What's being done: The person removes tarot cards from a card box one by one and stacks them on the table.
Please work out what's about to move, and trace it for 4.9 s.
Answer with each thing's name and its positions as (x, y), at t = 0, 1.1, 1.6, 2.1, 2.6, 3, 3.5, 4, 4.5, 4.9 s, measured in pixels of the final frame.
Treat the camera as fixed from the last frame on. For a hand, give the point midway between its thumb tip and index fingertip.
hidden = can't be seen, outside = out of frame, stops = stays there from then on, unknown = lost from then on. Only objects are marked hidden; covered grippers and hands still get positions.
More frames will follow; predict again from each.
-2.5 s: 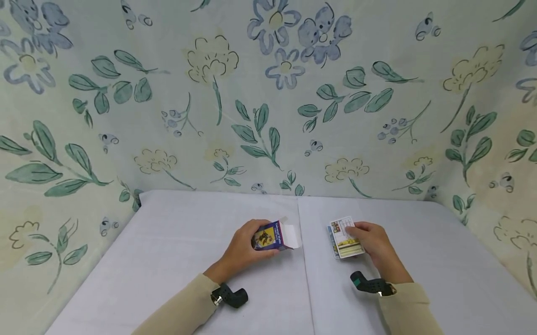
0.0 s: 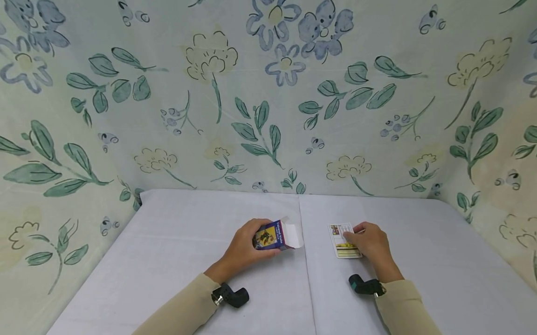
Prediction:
right hand: (357, 235) (356, 237) (356, 236) (356, 235) (356, 235) (356, 236) (356, 235) (356, 236) (352, 228) (342, 222)

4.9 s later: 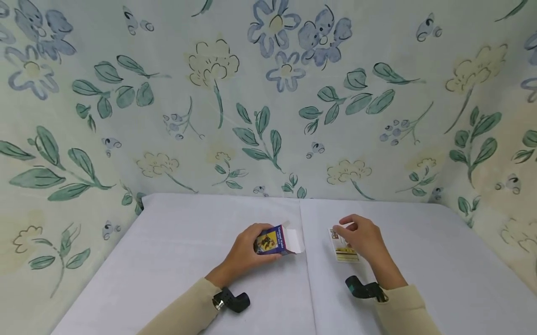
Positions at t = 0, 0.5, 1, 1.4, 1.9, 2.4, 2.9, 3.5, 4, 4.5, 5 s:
right hand: (343, 227) (329, 226) (313, 229) (304, 227) (293, 231) (292, 233) (291, 235) (290, 236) (292, 237) (296, 235) (299, 234)

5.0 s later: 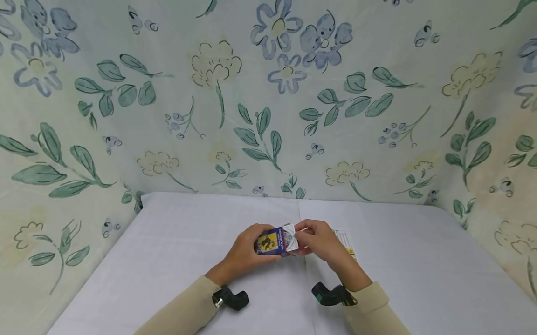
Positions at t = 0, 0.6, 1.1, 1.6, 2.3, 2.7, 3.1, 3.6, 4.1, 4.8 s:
tarot card with orange and purple figures: (289, 238) (290, 237) (292, 236) (291, 236) (293, 233) (298, 230) (302, 228) (308, 222) (316, 217) (325, 214)
right hand: (298, 233) (303, 229) (307, 228) (302, 230) (305, 231) (313, 227) (319, 225) (327, 221) (335, 218) (344, 216)

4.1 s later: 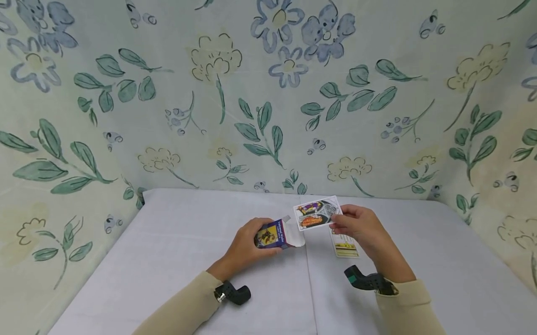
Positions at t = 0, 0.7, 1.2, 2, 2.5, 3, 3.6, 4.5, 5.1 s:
tarot card with orange and purple figures: (318, 212) (327, 209) (336, 211) (348, 226) (347, 231) (352, 232) (354, 230) (349, 233) (346, 236)
right hand: (337, 214) (346, 212) (355, 208) (359, 210) (357, 218) (359, 218) (359, 221) (353, 228) (351, 232)

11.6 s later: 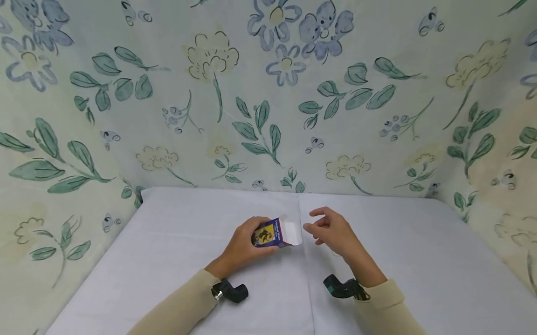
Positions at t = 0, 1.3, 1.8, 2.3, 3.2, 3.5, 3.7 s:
right hand: (312, 221) (292, 232) (291, 234) (291, 236) (294, 238) stops

